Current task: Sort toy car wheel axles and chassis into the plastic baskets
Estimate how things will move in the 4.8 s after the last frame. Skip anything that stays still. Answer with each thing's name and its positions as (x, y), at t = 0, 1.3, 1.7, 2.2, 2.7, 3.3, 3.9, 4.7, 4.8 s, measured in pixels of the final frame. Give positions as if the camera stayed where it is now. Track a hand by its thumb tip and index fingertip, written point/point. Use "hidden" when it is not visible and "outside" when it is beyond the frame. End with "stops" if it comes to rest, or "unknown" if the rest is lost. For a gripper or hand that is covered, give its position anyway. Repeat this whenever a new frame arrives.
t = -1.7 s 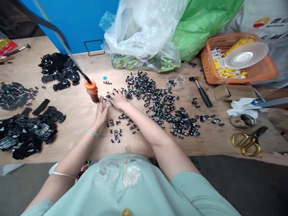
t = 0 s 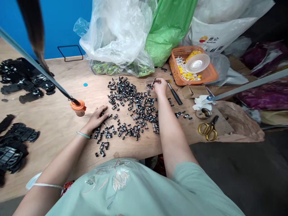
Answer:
pile of black wheel axles with gearboxes: (133, 111) (125, 113) (129, 114) (123, 117) (127, 112) (133, 112) stops
metal axle with black wheels: hidden hidden (96, 112) (95, 111) (94, 115) (118, 121) (118, 120) (110, 132) (106, 142)
left hand: (109, 114)/(108, 107) (106, 105)/(103, 100) (99, 105)/(102, 105) (99, 109)/(99, 107) (97, 114)/(97, 115) (121, 119)/(123, 118) (128, 119)/(125, 118) (115, 130)/(116, 125) (110, 137)/(112, 128)
right hand: (155, 82)/(152, 78) (118, 86)/(119, 88) (109, 99)/(106, 99) (116, 95)/(117, 91) (122, 126)/(118, 125) (124, 131)/(120, 127) (139, 116)/(138, 114) (168, 122)/(166, 119) (157, 124)/(157, 120)

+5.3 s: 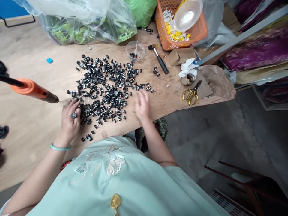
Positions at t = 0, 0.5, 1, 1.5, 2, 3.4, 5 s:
metal axle with black wheels: (74, 115) (78, 116) (66, 129) (70, 127) (76, 121) (77, 115) (114, 117)
left hand: (81, 110)/(83, 101) (82, 113)/(82, 106) (78, 120)/(81, 120) (83, 121)/(86, 120) (90, 116)/(92, 114) (84, 105)/(88, 105) (126, 120)/(126, 115)
right hand: (137, 97)/(135, 90) (128, 99)/(128, 90) (115, 118)/(114, 112) (118, 115)/(115, 113) (112, 111)/(109, 111) (97, 106)/(93, 100) unknown

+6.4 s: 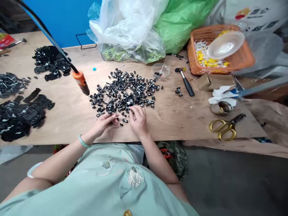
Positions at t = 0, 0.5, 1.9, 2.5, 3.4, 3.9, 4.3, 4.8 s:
pile of black wheel axles with gearboxes: (125, 93) (123, 96) (123, 95) (119, 89) (121, 93) (116, 89) (115, 87) (120, 93)
metal axle with black wheels: (112, 116) (100, 108) (96, 104) (99, 100) (102, 94) stops
left hand: (117, 116)/(119, 116) (104, 106)/(107, 108) (101, 104)/(101, 102) (102, 97)/(103, 97) (109, 91)/(108, 92) (112, 85)/(111, 89) (113, 91)/(112, 92) (109, 92)/(107, 94)
right hand: (131, 111)/(128, 108) (122, 94)/(121, 92) (120, 91)/(121, 93) (105, 99)/(105, 99) (124, 90)/(125, 93) (117, 92)/(117, 93) (116, 85)/(116, 93) (131, 89)/(133, 90)

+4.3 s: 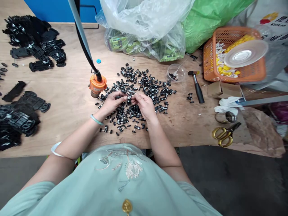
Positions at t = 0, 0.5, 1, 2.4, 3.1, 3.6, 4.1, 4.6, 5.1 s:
pile of black wheel axles with gearboxes: (135, 96) (135, 98) (135, 97) (132, 101) (133, 100) (133, 100) (133, 100) (132, 103) (130, 102)
metal axle with black wheels: (117, 97) (114, 96) (114, 91) hidden hidden hidden (114, 73) (109, 73) (104, 73)
metal axle with black wheels: hidden hidden hidden hidden hidden hidden (119, 70) (117, 79) (106, 69)
left hand: (129, 97)/(126, 97) (120, 95)/(118, 98) (121, 91)/(118, 93) (120, 76)/(120, 76) (122, 76)/(124, 77) (120, 78)/(122, 79) (121, 64)/(121, 68) (121, 71)/(118, 75) (113, 73)/(110, 76)
right hand: (135, 92)/(130, 98) (147, 94)/(147, 94) (130, 109)/(128, 106) (138, 79)/(134, 78) (141, 76)/(140, 70) (140, 79)/(136, 80) (134, 77)/(133, 78) (135, 76)/(133, 73) (145, 87)/(139, 83)

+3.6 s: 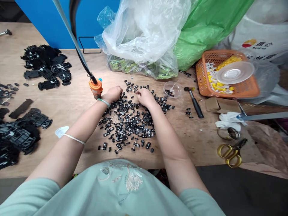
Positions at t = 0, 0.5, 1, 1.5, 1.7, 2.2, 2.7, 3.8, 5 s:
metal axle with black wheels: hidden (113, 91) (109, 91) (104, 91) (108, 96) (117, 117) (124, 127) (99, 136) (108, 147)
metal axle with black wheels: hidden (118, 89) (116, 96) (106, 88) (111, 94) (121, 115) hidden (102, 133) (110, 145)
metal axle with black wheels: hidden hidden hidden hidden hidden hidden (134, 121) (150, 120) (147, 137)
left hand: (119, 94)/(121, 95) (120, 84)/(120, 87) (119, 89)/(117, 93) (112, 91)/(110, 94) (117, 98)/(116, 97) (125, 120)/(128, 115) (130, 131)/(130, 127) (107, 135)/(108, 133) (113, 146)/(113, 142)
right hand: (138, 96)/(134, 96) (132, 94)/(131, 95) (133, 93)/(131, 90) (142, 104)/(136, 99) (131, 113)/(126, 113) (136, 116)/(135, 110) (128, 121)/(128, 120) (145, 122)/(145, 116) (143, 133)/(142, 131)

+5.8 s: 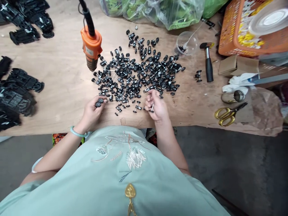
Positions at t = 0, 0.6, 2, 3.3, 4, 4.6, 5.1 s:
metal axle with black wheels: (98, 104) (97, 106) (83, 97) hidden hidden hidden hidden
metal axle with black wheels: (101, 101) (98, 103) (84, 93) hidden hidden hidden hidden
metal axle with black wheels: (152, 108) hidden (92, 94) hidden hidden hidden hidden
black wheel axle with gearbox: hidden hidden hidden outside outside outside (86, 91)
left hand: (108, 101)/(108, 100) (101, 105)/(101, 101) (78, 92)/(82, 86) outside outside outside (92, 100)/(89, 90)
right hand: (151, 91)/(147, 95) (128, 105)/(121, 99) (89, 75)/(89, 83) outside (0, 60)/outside outside (87, 92)/(84, 88)

